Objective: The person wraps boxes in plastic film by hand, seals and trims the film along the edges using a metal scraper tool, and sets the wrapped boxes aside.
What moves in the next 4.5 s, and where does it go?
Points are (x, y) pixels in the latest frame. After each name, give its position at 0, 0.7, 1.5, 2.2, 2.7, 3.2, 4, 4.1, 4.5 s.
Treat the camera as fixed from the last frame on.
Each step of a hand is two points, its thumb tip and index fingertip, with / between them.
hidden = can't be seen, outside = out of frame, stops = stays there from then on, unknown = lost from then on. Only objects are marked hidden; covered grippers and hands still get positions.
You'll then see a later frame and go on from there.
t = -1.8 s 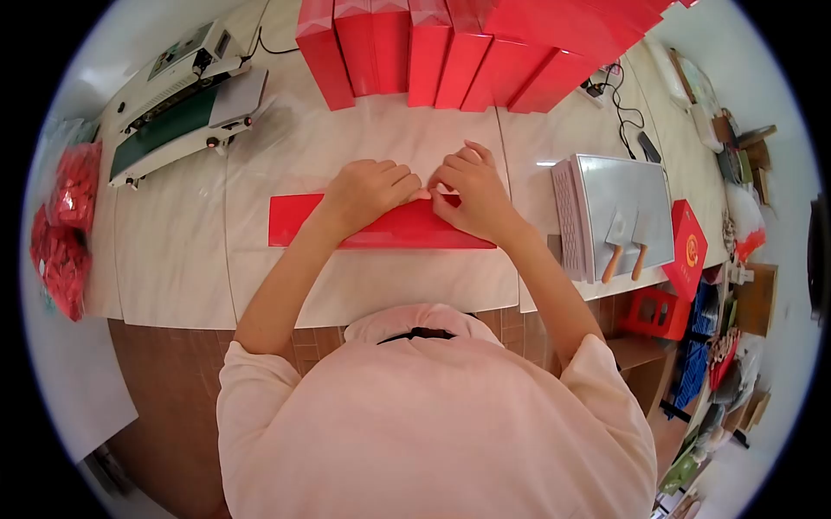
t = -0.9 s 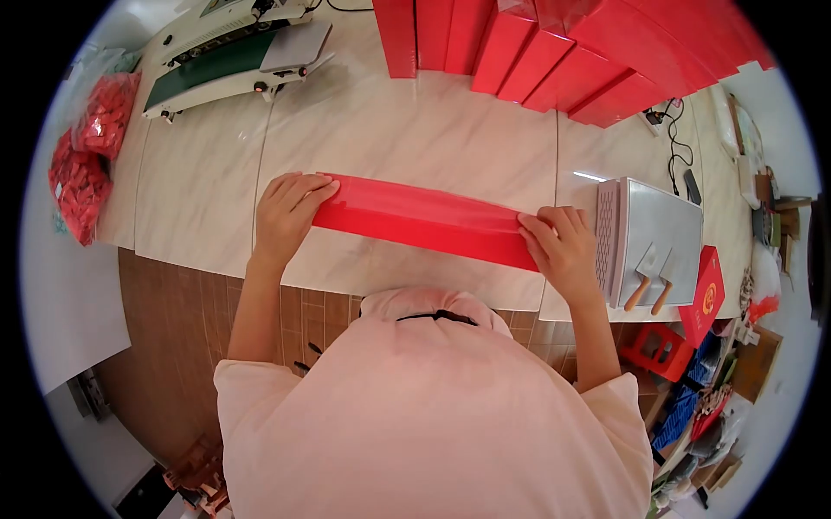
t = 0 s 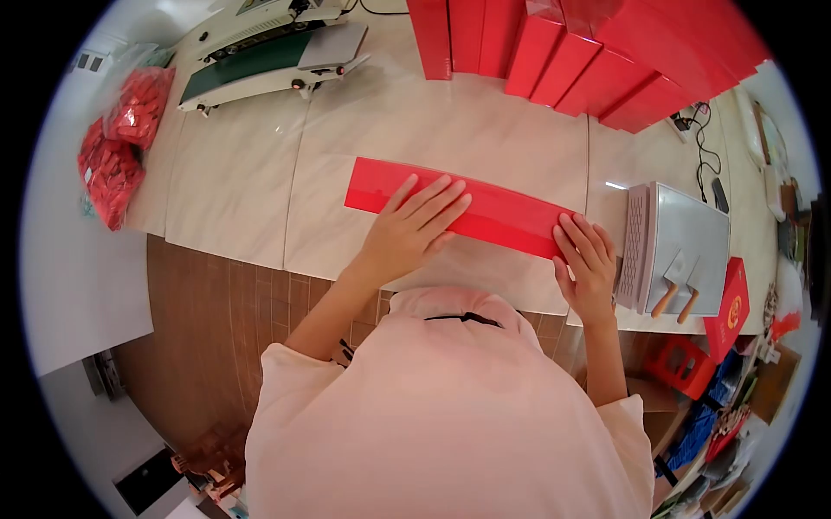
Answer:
clear plastic film sheet: (461, 234) (478, 232) (459, 235) (463, 252) (471, 259) (476, 260) (453, 223) (458, 224) (477, 234)
left hand: (433, 227)/(461, 197) (449, 227)/(468, 199) (439, 242)/(450, 212) (438, 240)/(450, 212) (443, 263)/(441, 216) (427, 248)/(416, 241) (455, 249)/(449, 244) (455, 246)/(448, 242) (454, 253)/(438, 252)
right hand: (555, 254)/(556, 227) (623, 238)/(607, 226) (588, 236)/(581, 250) (491, 304)/(513, 262) (528, 280)/(528, 278) (568, 297)/(568, 295) (476, 240)/(445, 198) (481, 240)/(449, 200) (538, 249)/(515, 224)

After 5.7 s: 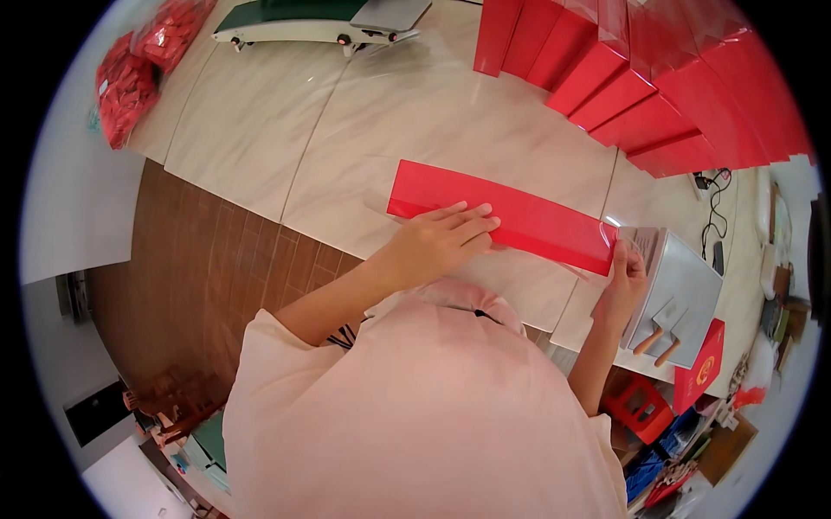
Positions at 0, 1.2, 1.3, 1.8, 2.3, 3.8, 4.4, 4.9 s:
long red box: (506, 217) (520, 214) (524, 215) (515, 215) (512, 214) stops
clear plastic film sheet: (506, 234) (520, 229) (519, 228) (503, 224) (512, 226) (507, 216) stops
left hand: (478, 246)/(474, 244) (488, 230)/(474, 220) (490, 232)/(475, 223) (438, 222)/(431, 207) (422, 211)/(410, 204) (424, 198)/(414, 196) stops
right hand: (620, 244)/(614, 251) (575, 270)/(595, 248) (529, 259)/(547, 229) (535, 243)/(547, 242) (585, 273)/(600, 259) (606, 258)/(617, 264) (596, 257)/(606, 245) (466, 222)/(479, 194)

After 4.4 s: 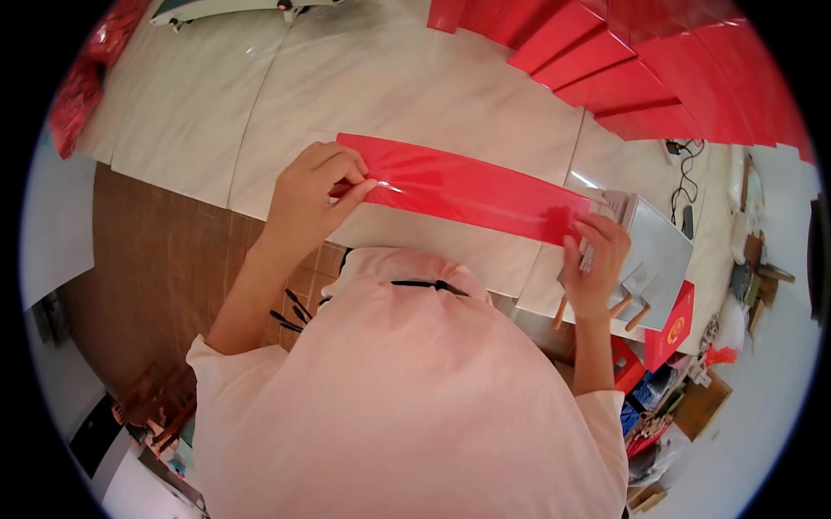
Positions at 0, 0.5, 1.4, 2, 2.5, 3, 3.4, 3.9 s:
long red box: (465, 188) (466, 190) (476, 194) stops
clear plastic film sheet: (465, 195) (466, 195) (487, 208) stops
left hand: (367, 183)/(357, 181) (365, 182)/(356, 181) (453, 221)/(476, 194) (448, 211)/(445, 205) (454, 198)/(450, 193) (450, 197)/(446, 188) (447, 229)/(451, 203) (454, 208)/(438, 203)
right hand: (567, 235)/(579, 225) (418, 204)/(431, 172) (503, 224)/(515, 220) (563, 254)/(576, 249) (566, 237)/(581, 243) (563, 238)/(581, 248) (559, 244)/(581, 252) (567, 234)/(581, 246)

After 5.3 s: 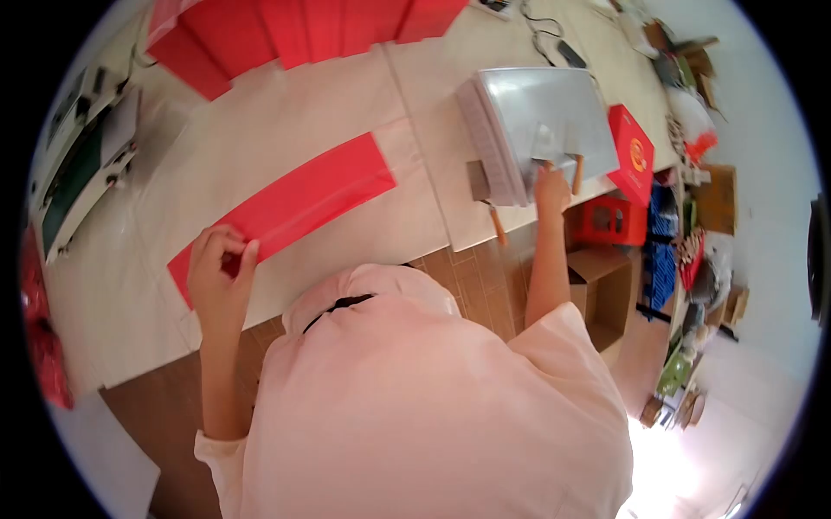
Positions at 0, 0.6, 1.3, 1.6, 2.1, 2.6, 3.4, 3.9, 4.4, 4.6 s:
long red box: (286, 210) (259, 227) (252, 230) (256, 229) (268, 221) (271, 219) (262, 224) (275, 212) (258, 229) (252, 232)
clear plastic film sheet: (301, 210) (271, 225) (261, 233) (272, 227) (278, 225) (284, 220) (275, 223) (292, 211) (261, 235) (252, 239)
metal scraper with wooden handle: (544, 151) (333, 237) (296, 191) (295, 161) (322, 208) (367, 182) (539, 119) (537, 137) (526, 148) (526, 148)
left hand: (252, 243)/(239, 251) (250, 245)/(236, 256) (249, 246)/(233, 256) (250, 246)/(234, 255) (254, 245)/(238, 254) (254, 244)/(237, 251) (248, 245)/(233, 256) (248, 242)/(233, 253) (252, 248)/(238, 252) (236, 260)/(222, 253)
right hand: (541, 169)/(551, 178) (408, 213)/(397, 191) (363, 167)/(356, 144) (361, 141)/(359, 120) (357, 257)/(374, 246) (389, 233)/(414, 241) (555, 153)/(551, 162) (539, 151)/(538, 156) (277, 250)/(258, 226) (269, 251)/(257, 221)

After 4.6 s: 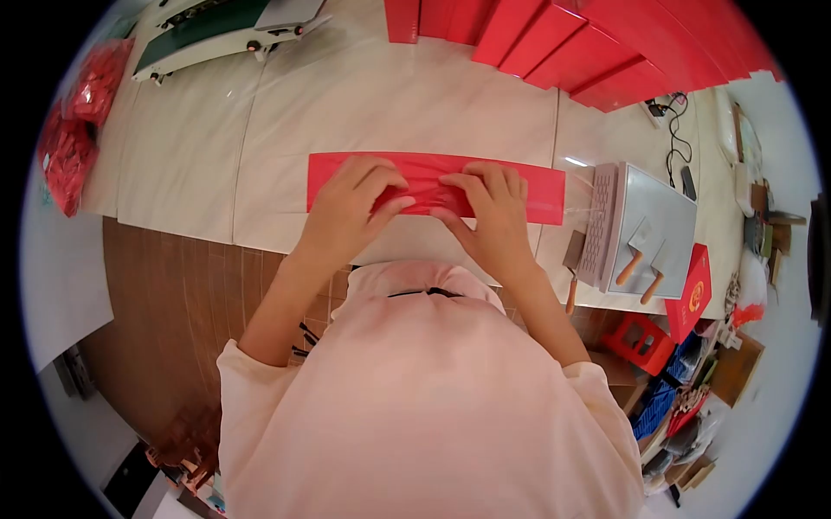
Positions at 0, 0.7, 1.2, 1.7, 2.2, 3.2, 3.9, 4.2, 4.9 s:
clear plastic film sheet: (432, 191) (412, 188) (407, 189) (427, 192) (419, 191) (422, 193) (430, 194) (434, 195) (438, 197)
left hand: (404, 198)/(398, 184) (335, 203)/(318, 200) (332, 200)/(320, 201) (334, 201)/(322, 203) (324, 195)/(308, 197) (334, 218)/(326, 188) (338, 212)/(329, 183) (340, 210)/(332, 184) (336, 210)/(325, 203)
right hand: (436, 211)/(448, 180) (424, 202)/(433, 178) (405, 206)/(409, 186) (459, 187)/(456, 171) (401, 201)/(407, 186) (393, 212)/(394, 184) (394, 204)/(394, 191) (396, 209)/(391, 191) (386, 211)/(391, 192)

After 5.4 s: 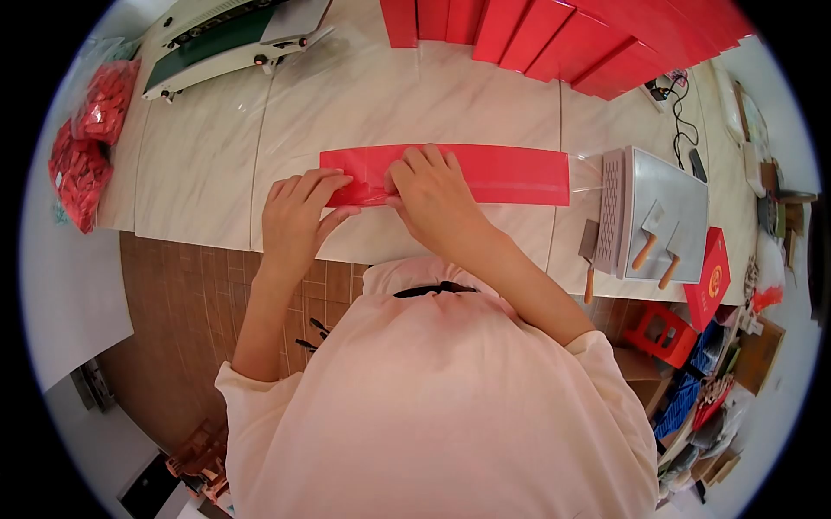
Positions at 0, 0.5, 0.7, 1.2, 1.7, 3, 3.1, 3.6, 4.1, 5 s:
long red box: (444, 174) (444, 173) (443, 174) (443, 172) (442, 173) (457, 172) (457, 172) (441, 173) (433, 170) (416, 172)
clear plastic film sheet: (444, 182) (444, 181) (443, 181) (443, 179) (442, 180) (465, 180) (464, 180) (442, 179) (435, 175) (424, 175)
metal scraper with wooden handle: (675, 254) (675, 254) (675, 254) (675, 254) (675, 254) (675, 254) (678, 250) (702, 203) (507, 193) (407, 166)
left hand: (353, 206)/(341, 185) (348, 204)/(336, 198) (352, 198)/(342, 184) (347, 195)/(337, 193) (347, 190)/(336, 191) (342, 184)/(328, 189) (341, 183)/(328, 187) (343, 190)/(327, 192) (340, 187)/(326, 191) (334, 188)/(324, 190)
right hand: (400, 201)/(399, 183) (398, 195)/(393, 187) (399, 199)/(390, 189) (389, 191)/(389, 183) (382, 183)/(388, 174) (645, 195)/(644, 198) (677, 230)/(680, 233) (698, 228)/(691, 227) (557, 180)/(545, 167) (422, 110)/(410, 110)

